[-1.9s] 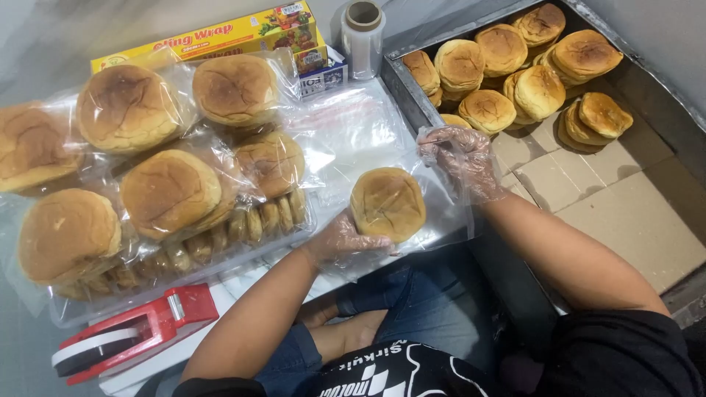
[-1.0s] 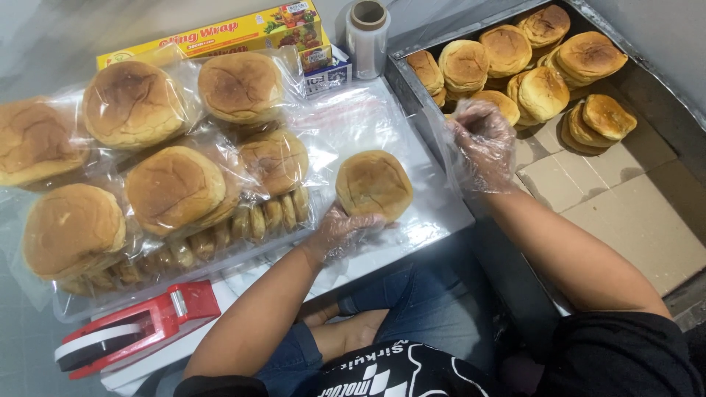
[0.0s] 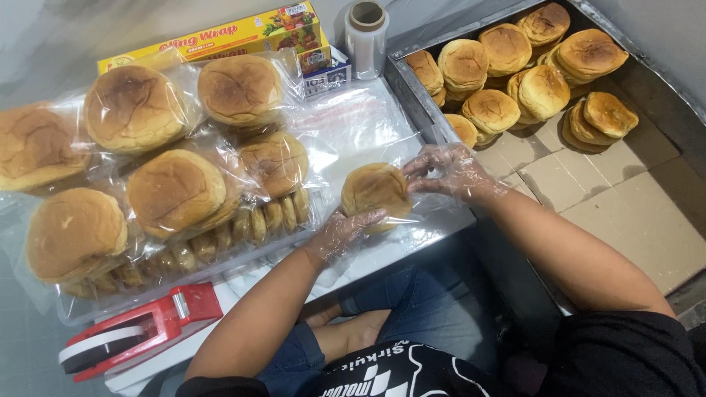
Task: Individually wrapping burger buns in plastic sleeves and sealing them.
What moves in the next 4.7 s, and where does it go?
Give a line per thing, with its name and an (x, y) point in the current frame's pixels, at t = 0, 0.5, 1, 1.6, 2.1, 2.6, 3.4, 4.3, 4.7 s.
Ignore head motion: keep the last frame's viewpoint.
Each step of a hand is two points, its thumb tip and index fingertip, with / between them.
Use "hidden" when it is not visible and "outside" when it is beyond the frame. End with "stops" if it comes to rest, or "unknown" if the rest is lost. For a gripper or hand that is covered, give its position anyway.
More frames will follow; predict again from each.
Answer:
burger bun in clear plastic sleeve: (376, 195) (360, 189) (350, 184) (356, 184) (354, 184) (409, 173) (401, 182) (395, 178) (393, 180)
left hand: (391, 210)/(380, 192) (379, 185)/(378, 154) (372, 184)/(361, 160) (354, 180)/(366, 164) (375, 178)/(374, 152) (379, 197)/(370, 158) (358, 176)/(373, 162) (356, 179)/(371, 174) (357, 179)/(367, 183)
right hand: (404, 195)/(403, 177) (437, 129)/(434, 106) (432, 171)/(427, 119) (426, 153)/(426, 163) (404, 175)/(390, 168) (425, 119)/(409, 124) (423, 134)/(410, 144) (408, 147)/(407, 143) (411, 141)/(408, 141)

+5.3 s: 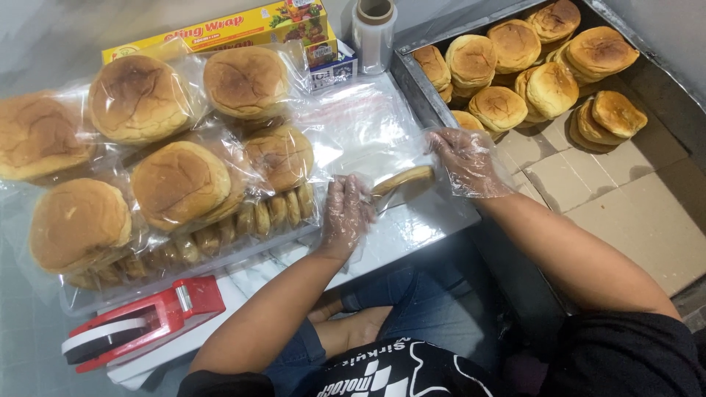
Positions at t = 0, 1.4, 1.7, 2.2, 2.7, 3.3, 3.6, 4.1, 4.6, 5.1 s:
burger bun in clear plastic sleeve: (402, 182) (401, 189) (395, 192) (393, 192) (391, 186) (398, 206) (401, 204) (398, 207) (398, 205) (375, 188)
left hand: (354, 177)/(365, 189) (363, 187)/(348, 167) (363, 191)/(348, 168) (358, 178)/(348, 163) (406, 189)/(399, 165) (419, 203)/(408, 197) (414, 200)/(404, 197) (415, 201)/(406, 198) (413, 198)/(402, 195) (368, 185)/(374, 179)
right hand: (422, 139)/(418, 138) (440, 160)/(414, 139) (415, 181)/(403, 173) (402, 193)/(390, 164) (397, 183)/(392, 162) (415, 163)/(417, 162) (429, 157)/(419, 162) (408, 162)/(415, 162) (434, 134)/(430, 152) (427, 173)/(440, 131)

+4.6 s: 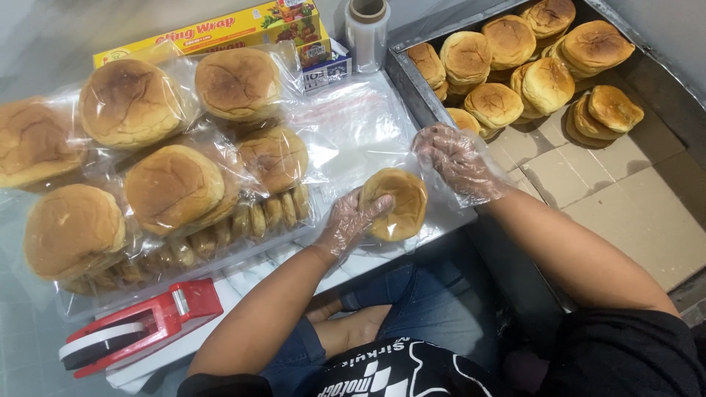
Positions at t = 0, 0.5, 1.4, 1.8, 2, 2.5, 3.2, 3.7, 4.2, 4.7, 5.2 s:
burger bun in clear plastic sleeve: (394, 204) (370, 188) (359, 187) (354, 204) (372, 210) (389, 203) (389, 196) (367, 189) (330, 167) (322, 164) (317, 164)
left hand: (408, 197)/(397, 194) (362, 185)/(369, 178) (347, 185)/(352, 181) (337, 205)/(342, 188) (379, 212)/(389, 192) (392, 205)/(381, 191) (389, 226)/(373, 192) (204, 307)/(171, 277) (103, 299)/outside (78, 292)/(4, 256) (53, 295)/(7, 253)
right hand: (428, 132)/(425, 150) (422, 171)/(434, 129) (408, 213)/(383, 239) (406, 246)/(407, 187) (402, 238)/(391, 179) (399, 231)/(385, 190) (397, 222)/(398, 205) (391, 188)/(386, 150) (346, 155)/(350, 146) (338, 158)/(339, 144) (329, 146)/(332, 143)

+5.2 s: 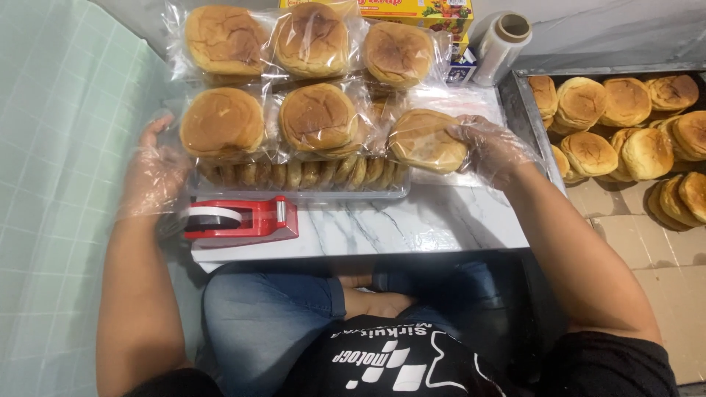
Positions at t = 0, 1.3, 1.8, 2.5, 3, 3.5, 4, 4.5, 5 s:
burger bun in clear plastic sleeve: (428, 141) (395, 125) stops
left hand: (187, 166)/(169, 119) (290, 166)/(307, 115) (291, 159)/(306, 116) (375, 257)/(385, 248) (412, 227)/(414, 224) (412, 228)/(412, 224) (412, 230)/(410, 224) (459, 227)/(464, 220) (463, 173)/(437, 132)
right hand: (449, 129)/(447, 129) (422, 138)/(441, 96) (396, 156)/(414, 114) (471, 186)/(478, 178) (441, 192)/(447, 172) (439, 182)/(446, 177) (433, 174)/(435, 166) (433, 167)/(438, 155) (446, 147)/(444, 145)

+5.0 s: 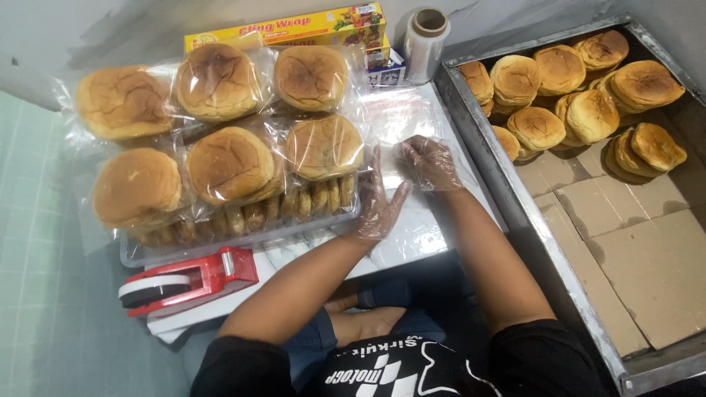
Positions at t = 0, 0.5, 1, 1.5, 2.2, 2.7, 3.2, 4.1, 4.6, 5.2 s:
empty clear plastic sleeve: (399, 135) (402, 135) (401, 139) (399, 137) (418, 159) (432, 174) (429, 170) (435, 175) (444, 156) (450, 182)
left hand: (408, 178)/(375, 141) (405, 182)/(369, 147) (416, 187)/(378, 147) (403, 185)/(384, 146) (396, 182)/(402, 165) (398, 186)/(401, 166) (393, 182)/(389, 159) (406, 190)/(392, 154) (414, 195)/(390, 149) (446, 204)/(434, 155)
right hand: (396, 150)/(395, 148) (379, 165)/(382, 160) (413, 128)/(411, 130) (381, 146)/(365, 152) (432, 109)/(437, 106) (447, 161)/(462, 133) (458, 160)/(467, 123) (451, 167)/(463, 125) (476, 144)/(497, 106) (445, 181)/(468, 126)

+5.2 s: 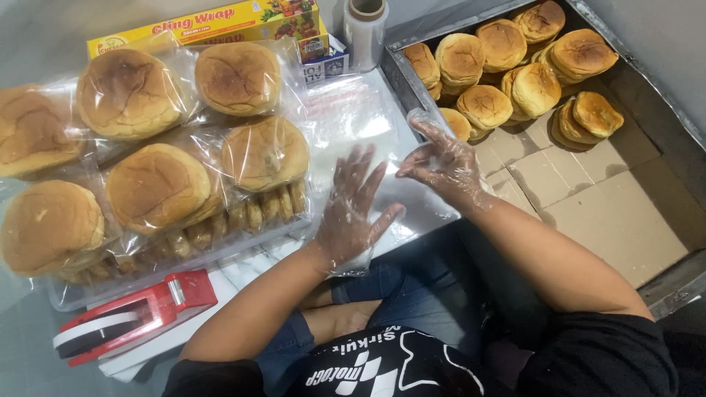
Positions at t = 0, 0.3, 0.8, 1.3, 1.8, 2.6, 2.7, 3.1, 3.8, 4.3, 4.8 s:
empty clear plastic sleeve: (399, 182) (393, 189) (390, 201) (391, 202) (390, 207) (389, 218) (391, 218) (403, 181) (397, 185) (393, 180) (391, 196)
left hand: (399, 203)/(379, 157) (392, 167)/(390, 158) (372, 169)/(374, 166) (374, 183)/(368, 178) (382, 181)/(375, 176) (364, 174)/(364, 173) (364, 174)/(364, 173) (400, 203)/(380, 156) (399, 205)/(372, 147) (370, 185)/(377, 162) (379, 198)/(385, 176)
right hand: (397, 178)/(413, 119) (392, 187)/(401, 135) (386, 185)/(390, 160) (382, 184)/(389, 182) (385, 184)/(386, 158) (388, 185)/(384, 138) (392, 190)/(389, 133) (439, 132)/(464, 98) (399, 183)/(374, 162) (394, 189)/(380, 189) (388, 211)/(379, 205)

